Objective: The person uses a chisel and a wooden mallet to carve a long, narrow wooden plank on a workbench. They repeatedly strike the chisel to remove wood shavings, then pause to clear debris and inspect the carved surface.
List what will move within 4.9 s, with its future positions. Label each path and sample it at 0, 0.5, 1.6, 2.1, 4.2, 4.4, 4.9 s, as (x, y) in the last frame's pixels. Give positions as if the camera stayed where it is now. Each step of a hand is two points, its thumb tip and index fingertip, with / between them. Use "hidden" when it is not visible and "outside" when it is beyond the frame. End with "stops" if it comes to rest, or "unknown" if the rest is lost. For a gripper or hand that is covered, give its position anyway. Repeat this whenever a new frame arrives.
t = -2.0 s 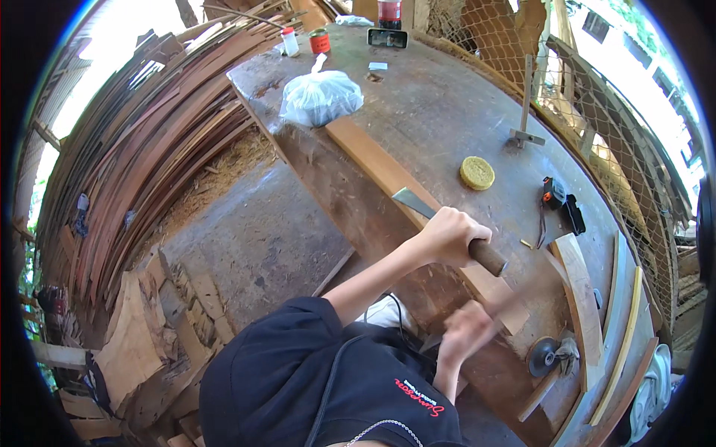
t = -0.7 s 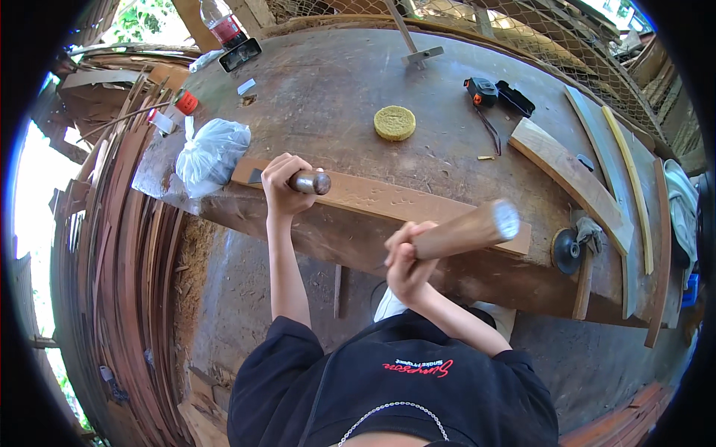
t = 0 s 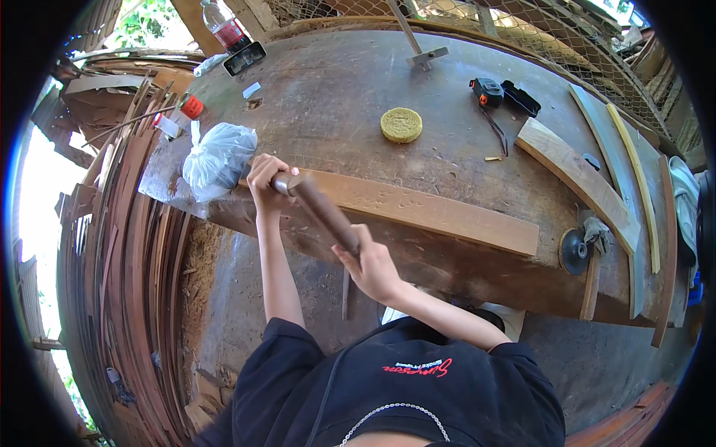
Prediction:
narrow chisel with dark wooden handle: (272, 181) (272, 177) (504, 254) (470, 227) (339, 178) (309, 175) (283, 175)
wide chisel with long wooden handle (mallet): (352, 246) (393, 248) (608, 332) (523, 305) (463, 244) (466, 231) (412, 225)
left hand: (295, 165)/(284, 172) (285, 159)/(281, 167) (538, 255)/(531, 257) (506, 243)/(512, 229) (371, 160)/(358, 170) (341, 156)/(329, 167) (314, 162)/(303, 168)
right hand: (337, 248)/(350, 229) (374, 245)/(387, 230) (628, 353)/(616, 305) (540, 314)/(523, 287) (454, 242)/(441, 232) (468, 227)/(452, 225) (405, 227)/(400, 216)

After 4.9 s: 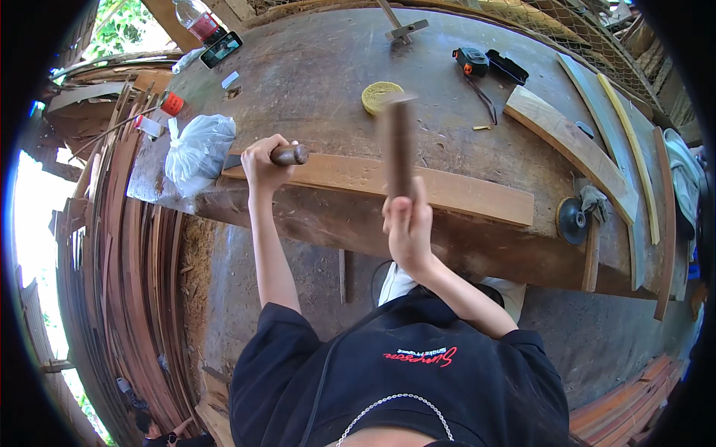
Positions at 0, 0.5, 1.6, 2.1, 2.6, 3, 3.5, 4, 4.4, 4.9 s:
narrow chisel with dark wooden handle: (266, 159) (270, 157) (383, 188) (342, 179) (317, 177) (291, 174) (279, 166) (271, 161) (266, 159) (258, 189)
wide chisel with long wooden handle (mallet): (402, 199) (405, 208) (508, 260) (486, 241) (460, 232) (422, 225) (417, 210) (382, 216) (386, 205) (439, 206)
left hand: (297, 142)/(286, 149) (295, 137)/(288, 147) (417, 180)/(410, 180) (378, 158)/(362, 171) (347, 155)/(336, 171) (317, 150)/(306, 163) (304, 144)/(291, 157) (296, 142)/(285, 155) (286, 142)/(276, 153) (278, 155)/(276, 175)
right hand: (393, 200)/(388, 191) (398, 206)/(401, 199) (514, 268)/(499, 243) (486, 247)/(474, 221) (450, 242)/(444, 208) (410, 226)/(414, 203) (402, 220)/(401, 190) (351, 213)/(365, 190) (360, 205)/(373, 190) (429, 206)/(431, 203)

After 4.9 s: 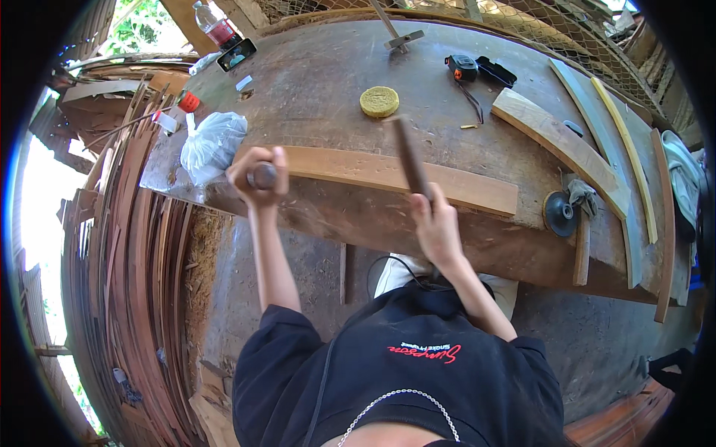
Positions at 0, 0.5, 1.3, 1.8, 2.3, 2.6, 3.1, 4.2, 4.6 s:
narrow chisel with dark wooden handle: (261, 175) (461, 211) (443, 191) (408, 171) (374, 162) (360, 158) (330, 157) (307, 154) (296, 155)
wide chisel with long wooden handle (mallet): (423, 197) (584, 235) (626, 281) (541, 233) (533, 220) (455, 213) (453, 186) (435, 193) (409, 183)
left hand: (279, 147)/(276, 164) (496, 229)/(498, 215) (486, 190)/(477, 189) (449, 167)/(437, 167) (413, 150)/(400, 158) (395, 146)/(384, 152) (366, 139)/(353, 149) (338, 142)/(327, 147) (327, 141)/(316, 149)
right hand: (412, 195)/(417, 195) (604, 237)/(578, 217) (648, 296)/(633, 250) (553, 234)/(531, 215) (547, 223)/(522, 203) (454, 209)/(453, 209) (451, 182)/(447, 183) (425, 190)/(417, 177) (402, 182)/(403, 179)

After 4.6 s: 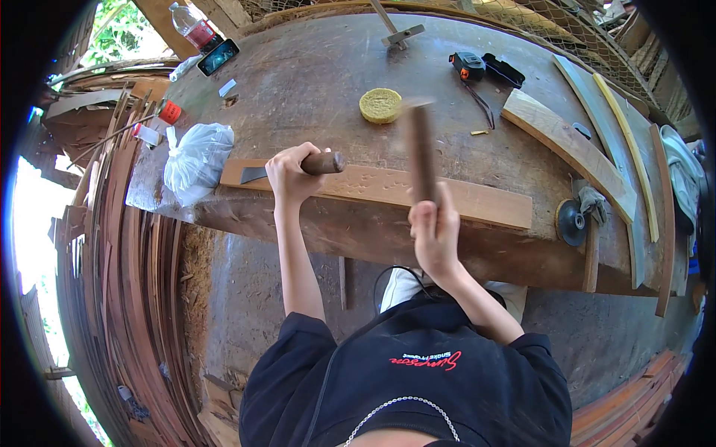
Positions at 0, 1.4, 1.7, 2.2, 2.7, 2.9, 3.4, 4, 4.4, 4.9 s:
narrow chisel with dark wooden handle: (293, 168) (258, 152) (243, 173) (449, 304) (430, 279) (452, 251) (400, 179) (362, 190) (420, 149) (438, 163)
wide chisel with long wooden handle (mallet): (425, 201) (390, 199) (529, 214) (590, 318) (581, 250) (587, 270) (613, 265) (573, 207) (609, 240) (517, 150)
left hand: (327, 150)/(315, 160) (273, 144)/(265, 147) (257, 139)/(260, 163) (498, 342)/(473, 332) (488, 270)/(466, 274) (486, 227)/(475, 237) (454, 166)/(440, 183) (437, 142)/(415, 162) (446, 112)/(439, 139) (477, 142)/(464, 160)
right hand: (419, 203)/(416, 196) (382, 199)/(385, 201) (515, 201)/(507, 207) (595, 318)/(579, 301) (577, 224)/(569, 239) (583, 249)/(567, 250) (633, 239)/(614, 250) (562, 175)/(558, 198) (616, 205)/(601, 224) (505, 154)/(516, 147)

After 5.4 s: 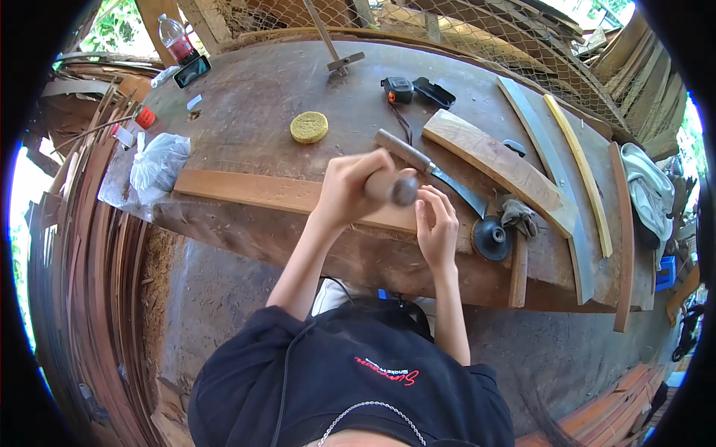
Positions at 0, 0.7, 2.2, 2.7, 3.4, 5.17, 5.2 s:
narrow chisel with dark wooden handle: (380, 184) (383, 162) stops
wide chisel with long wooden handle (mallet): (431, 169) (431, 169) (344, 117) (330, 118) stops
left hand: (399, 174)/(383, 176) (353, 164)/(351, 160) (298, 111)/(293, 99) (316, 138)/(306, 106) (302, 115)/(296, 102) (194, 110)/(194, 109) (195, 109)/(194, 108)
right hand: (421, 202)/(422, 194) (424, 217)/(425, 215) (422, 214)/(424, 214) (427, 213)/(426, 213) (431, 211)/(430, 210) (439, 226)/(437, 225) (438, 226)/(437, 225)

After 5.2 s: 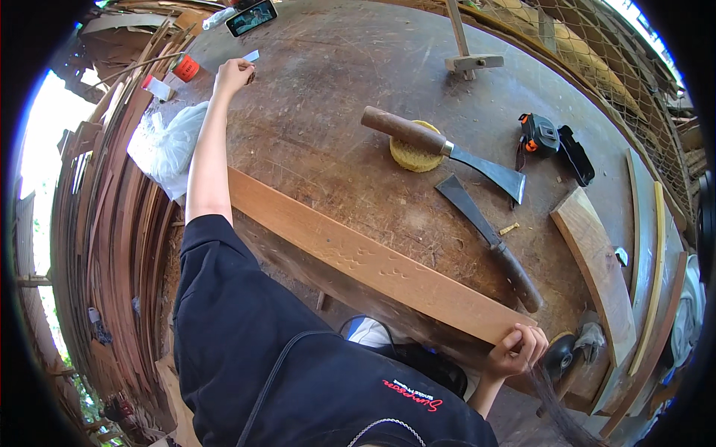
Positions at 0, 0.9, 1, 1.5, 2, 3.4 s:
long narrow wooden plank: (358, 259) (358, 259) (358, 259) (373, 264) (400, 255) (423, 258)
thick pale wooden board: (599, 269) (599, 269) (599, 269) (599, 269) (599, 269) (628, 261)
left hand: (251, 66)/(250, 64) (243, 67)/(242, 60) (255, 69)/(256, 62) (331, 216)/(336, 203) (342, 175)/(339, 175) (352, 218)/(365, 212)
right hand: (520, 331)/(518, 327) (522, 324)/(520, 322) (521, 323)/(520, 321) (494, 320)/(516, 298) (503, 329)/(534, 307) (619, 282)/(648, 261)

